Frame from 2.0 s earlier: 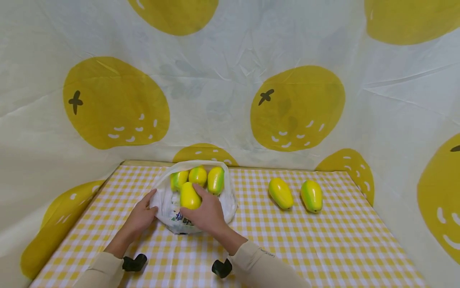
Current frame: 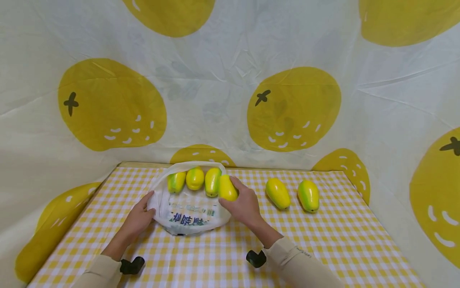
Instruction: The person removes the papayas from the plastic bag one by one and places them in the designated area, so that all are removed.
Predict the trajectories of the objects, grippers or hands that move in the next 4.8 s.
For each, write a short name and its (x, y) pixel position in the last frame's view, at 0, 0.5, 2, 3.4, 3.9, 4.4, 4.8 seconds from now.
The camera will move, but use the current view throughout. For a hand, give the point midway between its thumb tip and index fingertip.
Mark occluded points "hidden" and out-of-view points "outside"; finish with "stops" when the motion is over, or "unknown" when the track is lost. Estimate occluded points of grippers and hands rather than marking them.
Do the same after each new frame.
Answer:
yellow-green papaya: (228, 190) (233, 189) (250, 189) (249, 190) (258, 192) stops
right hand: (229, 187) (236, 186) (253, 187) (251, 188) (249, 182) (236, 183) (222, 182)

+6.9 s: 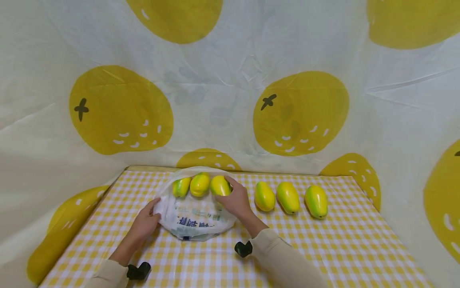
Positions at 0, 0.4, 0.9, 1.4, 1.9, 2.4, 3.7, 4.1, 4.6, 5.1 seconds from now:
yellow-green papaya: (221, 188) (226, 193) (232, 203) (236, 213) (243, 216) (259, 213) (318, 223) (325, 229) (326, 235) (326, 234)
right hand: (224, 186) (229, 192) (235, 202) (239, 212) (246, 215) (263, 212) (325, 219) (332, 225) stops

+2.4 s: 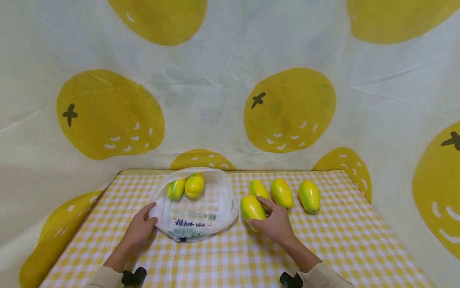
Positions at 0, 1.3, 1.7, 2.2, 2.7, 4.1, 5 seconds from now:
yellow-green papaya: (253, 211) (311, 217) (318, 223) (320, 229) (319, 228) (320, 232) (320, 232)
right hand: (257, 210) (318, 214) (325, 219) (327, 225) (325, 222) (259, 191) (224, 192)

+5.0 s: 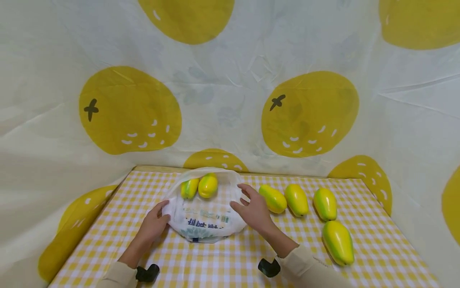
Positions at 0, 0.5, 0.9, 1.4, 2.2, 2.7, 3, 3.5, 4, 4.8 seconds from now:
yellow-green papaya: (208, 186) (208, 186) (208, 186) (208, 186) (206, 187) (209, 186) (209, 187) (210, 188) (212, 189) (217, 193)
right hand: (238, 195) (226, 192) (221, 188) (217, 179) (210, 181) (211, 181) (211, 183) (213, 185) (213, 186) (218, 191)

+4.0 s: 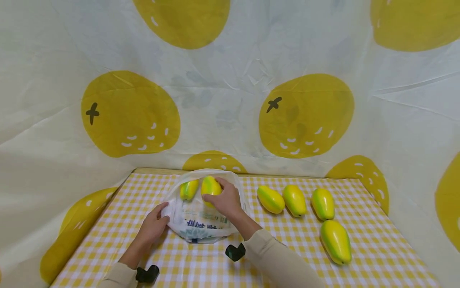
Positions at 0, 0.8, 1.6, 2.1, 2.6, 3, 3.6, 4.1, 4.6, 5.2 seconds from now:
yellow-green papaya: (211, 190) (216, 194) (220, 200) (222, 203) (229, 206) (237, 207) (249, 207) (256, 210) (264, 211) (272, 214)
right hand: (212, 187) (217, 192) (220, 197) (223, 201) (230, 205) (238, 204) (250, 205) (258, 207) (266, 209) (274, 211)

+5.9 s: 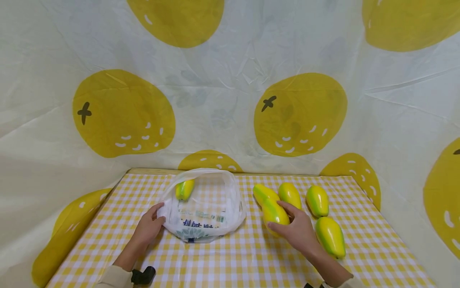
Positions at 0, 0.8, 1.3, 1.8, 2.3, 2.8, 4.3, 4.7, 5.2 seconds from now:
yellow-green papaya: (275, 217) (283, 220) (292, 225) (296, 229) (295, 232) stops
right hand: (278, 212) (284, 216) (293, 220) (298, 224) (297, 228) (295, 229) (234, 207) (222, 202) (209, 201)

